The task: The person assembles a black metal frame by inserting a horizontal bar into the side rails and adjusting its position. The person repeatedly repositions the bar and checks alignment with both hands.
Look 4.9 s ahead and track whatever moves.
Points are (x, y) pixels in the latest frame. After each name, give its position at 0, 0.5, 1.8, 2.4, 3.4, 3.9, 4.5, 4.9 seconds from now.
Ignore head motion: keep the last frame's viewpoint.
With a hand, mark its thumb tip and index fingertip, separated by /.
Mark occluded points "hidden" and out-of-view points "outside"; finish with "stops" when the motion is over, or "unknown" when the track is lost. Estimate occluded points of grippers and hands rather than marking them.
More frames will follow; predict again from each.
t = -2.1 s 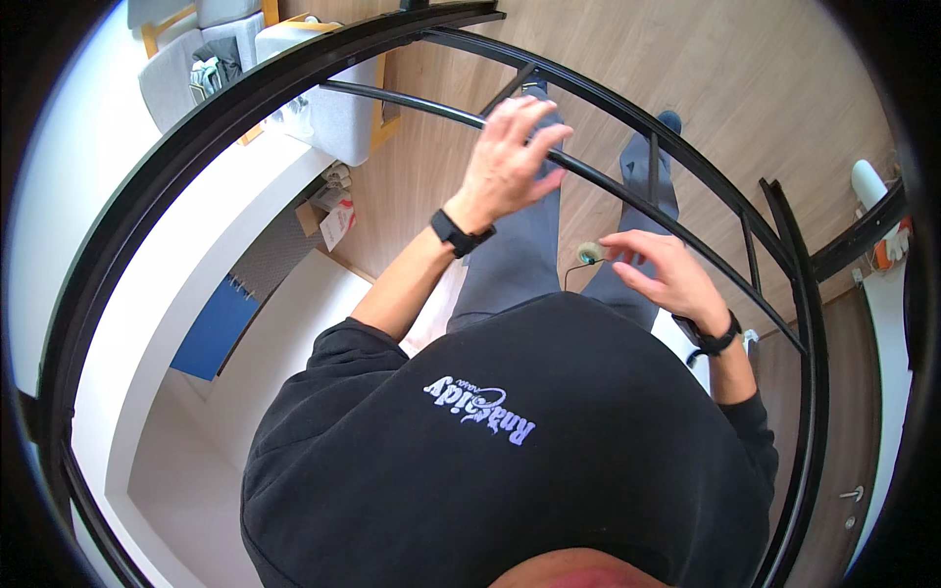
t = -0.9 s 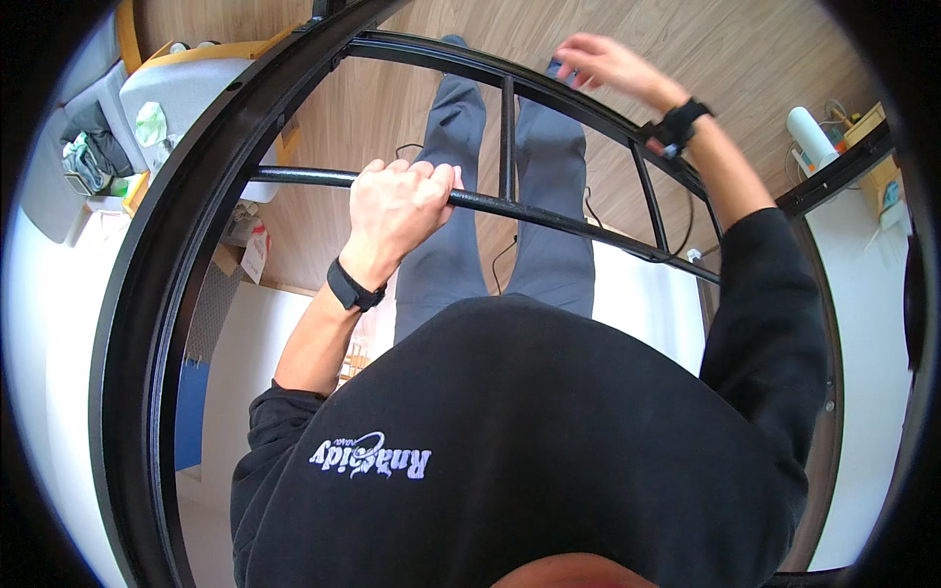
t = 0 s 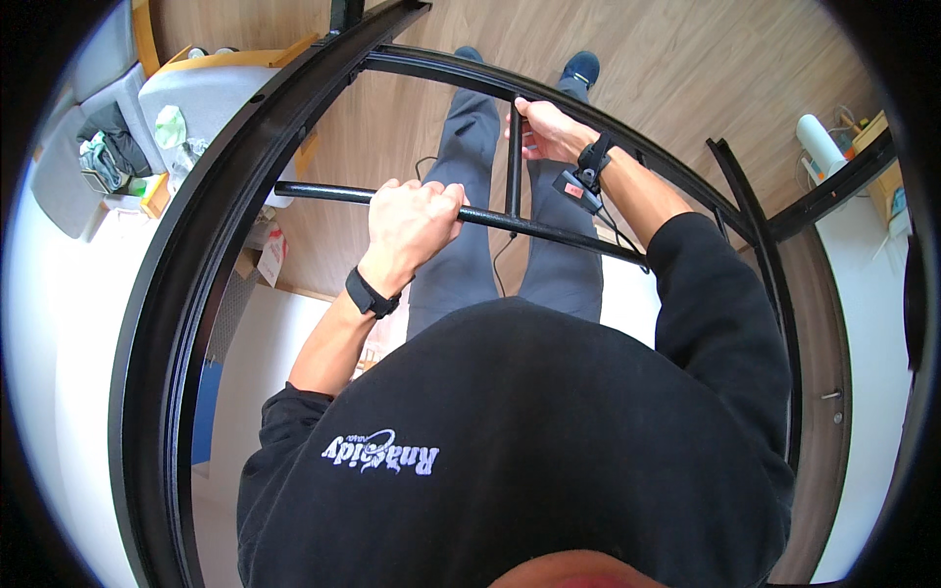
black metal bar with short rungs: (515, 223) (515, 208) (499, 208) (507, 195) (519, 219) (525, 207) (513, 206) (506, 202)
left hand: (454, 202)/(445, 206) (456, 190)/(451, 190) (190, 365)/(124, 307) (185, 371)/(122, 310) (181, 358)/(121, 307) (185, 356)/(123, 306) (256, 175)/(299, 156) (250, 163)/(286, 143)
right hand: (518, 100)/(508, 123) (525, 99)/(528, 118) (312, 186)/(337, 178) (317, 165)/(340, 157) (304, 203)/(331, 189) (303, 185)/(334, 169) (391, 168)/(393, 149) (532, 84)/(534, 101)

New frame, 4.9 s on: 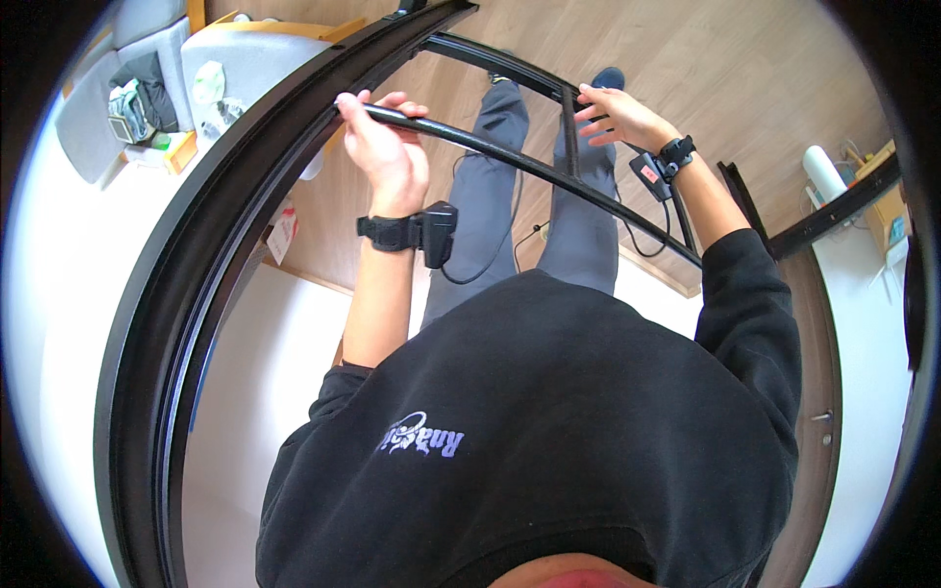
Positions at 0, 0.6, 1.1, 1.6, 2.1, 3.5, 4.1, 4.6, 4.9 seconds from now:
black metal bar with short rungs: (559, 178) (548, 194) (549, 192) (547, 197) (547, 192) (562, 206) (564, 214) stops
left hand: (334, 103)/(368, 95) (342, 123)/(367, 103) (347, 119)/(368, 104) (349, 122)/(373, 118) (348, 120)/(378, 123) (355, 120)/(378, 129) (343, 118)/(371, 126) (339, 123)/(366, 133) (339, 126)/(367, 134)
right hand: (581, 88)/(577, 105) (549, 113)/(552, 122) (552, 107)/(555, 121) (550, 111)/(555, 128) (556, 109)/(561, 127) (558, 107)/(560, 135) (658, 180)/(656, 192) stops

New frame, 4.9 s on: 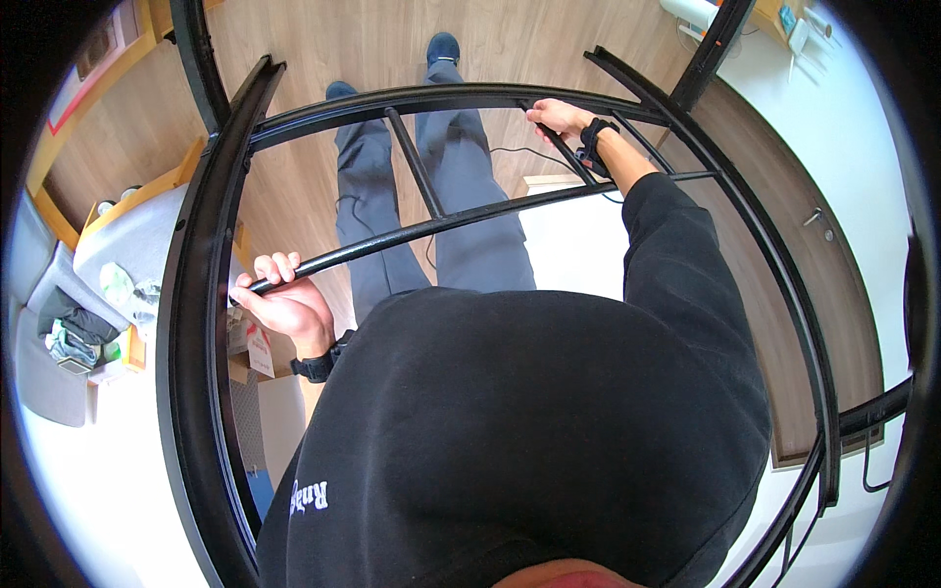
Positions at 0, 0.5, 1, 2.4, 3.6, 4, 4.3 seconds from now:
black metal bar with short rungs: (459, 219) (458, 218) (449, 223) (470, 220) (480, 213) (476, 216) (456, 217)
left hand: (228, 291)/(252, 282) (229, 292)/(257, 282) (232, 290)/(255, 278) (234, 280)/(258, 278) (228, 282)/(253, 281) (230, 275)/(253, 272) (234, 271)/(255, 274)
right hand: (527, 115)/(530, 123) (527, 114)/(531, 123) (518, 101)/(534, 102) (438, 223)/(428, 175) (436, 222)/(420, 175) (436, 222)/(420, 175) (505, 109)/(500, 103)

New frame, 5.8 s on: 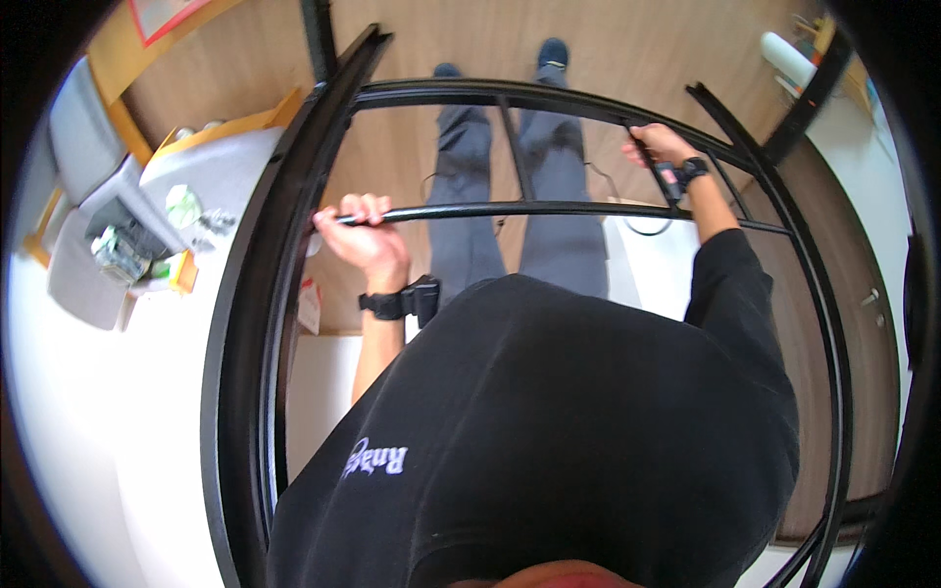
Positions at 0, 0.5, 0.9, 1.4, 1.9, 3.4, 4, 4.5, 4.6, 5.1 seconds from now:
black metal bar with short rungs: (532, 207) (513, 207) (520, 204) (527, 209) (517, 208) (543, 208) (546, 211) (544, 213) (540, 213) (523, 205)
left hand: (316, 211)/(337, 212) (318, 217)/(343, 205) (323, 224)/(313, 209) (313, 231)/(329, 212) (317, 224)/(336, 200) (311, 225)/(333, 207) (305, 227)/(325, 207) (304, 229)/(325, 211) (304, 230)/(328, 213) (315, 221)/(340, 203)
right hand: (629, 127)/(628, 140) (451, 233)/(427, 181) (387, 227)/(399, 209) (387, 231)/(399, 214) (385, 225)/(396, 209) (499, 115)/(508, 135) (495, 120)/(499, 142) (493, 123)/(501, 144) (494, 123)/(504, 142) (503, 116)/(510, 128)

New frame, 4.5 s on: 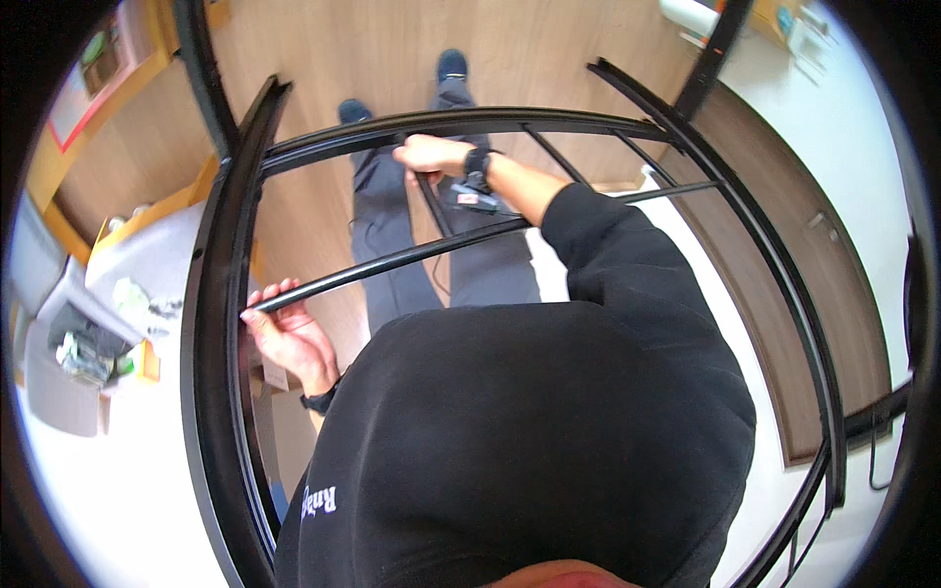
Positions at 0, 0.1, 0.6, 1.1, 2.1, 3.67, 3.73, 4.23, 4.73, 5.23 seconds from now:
black metal bar with short rungs: (463, 240) (459, 241) (441, 238) (454, 241) (547, 202) (476, 207) (476, 207) (468, 209) (460, 217) (468, 209)
left hand: (245, 315)/(260, 293) (246, 316)/(263, 294) (253, 306)/(271, 282) (256, 316)/(271, 298) (222, 285)/(237, 307) (275, 258)/(286, 273) (274, 260)/(283, 276) (268, 267)/(281, 284) (269, 272)/(283, 290) (273, 264)/(293, 269)
right hand: (398, 159)/(411, 178) (399, 159)/(413, 176) (407, 149)/(416, 159) (404, 153)/(419, 168) (663, 169)/(657, 165) (634, 120)/(621, 115) (633, 113)/(624, 110) stops

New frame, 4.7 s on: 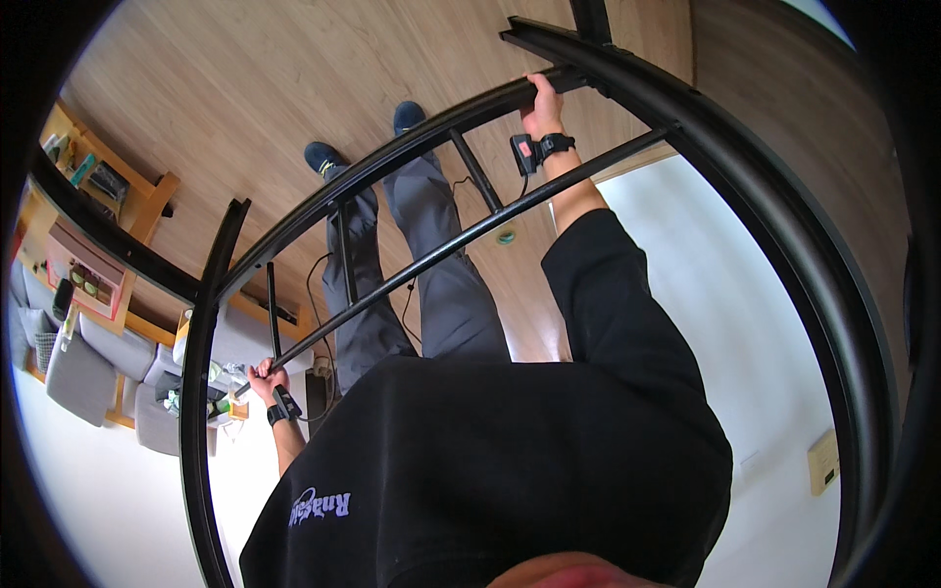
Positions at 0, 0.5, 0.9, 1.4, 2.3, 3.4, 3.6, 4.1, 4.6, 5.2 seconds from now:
black metal bar with short rungs: (419, 266) (418, 259) (395, 263) (395, 265) (362, 287) (380, 278) (379, 280) (371, 282) (310, 331) (384, 270)
left hand: (248, 365)/(257, 376) (252, 357)/(262, 360) (260, 351)/(268, 351) (262, 354)/(271, 357) (239, 358)/(249, 362) (241, 361)/(252, 366) (239, 362)/(251, 367) (240, 354)/(251, 359) (228, 387)/(216, 389) (275, 246)/(290, 256)
right hand: (531, 75)/(532, 73) (541, 68)/(536, 68) (544, 98)/(539, 91) (520, 222)/(516, 221) (388, 257)/(353, 246) (362, 211)/(367, 213) (362, 206)/(366, 206) (351, 208)/(367, 203) (382, 305)/(337, 265) (380, 264)/(360, 243)

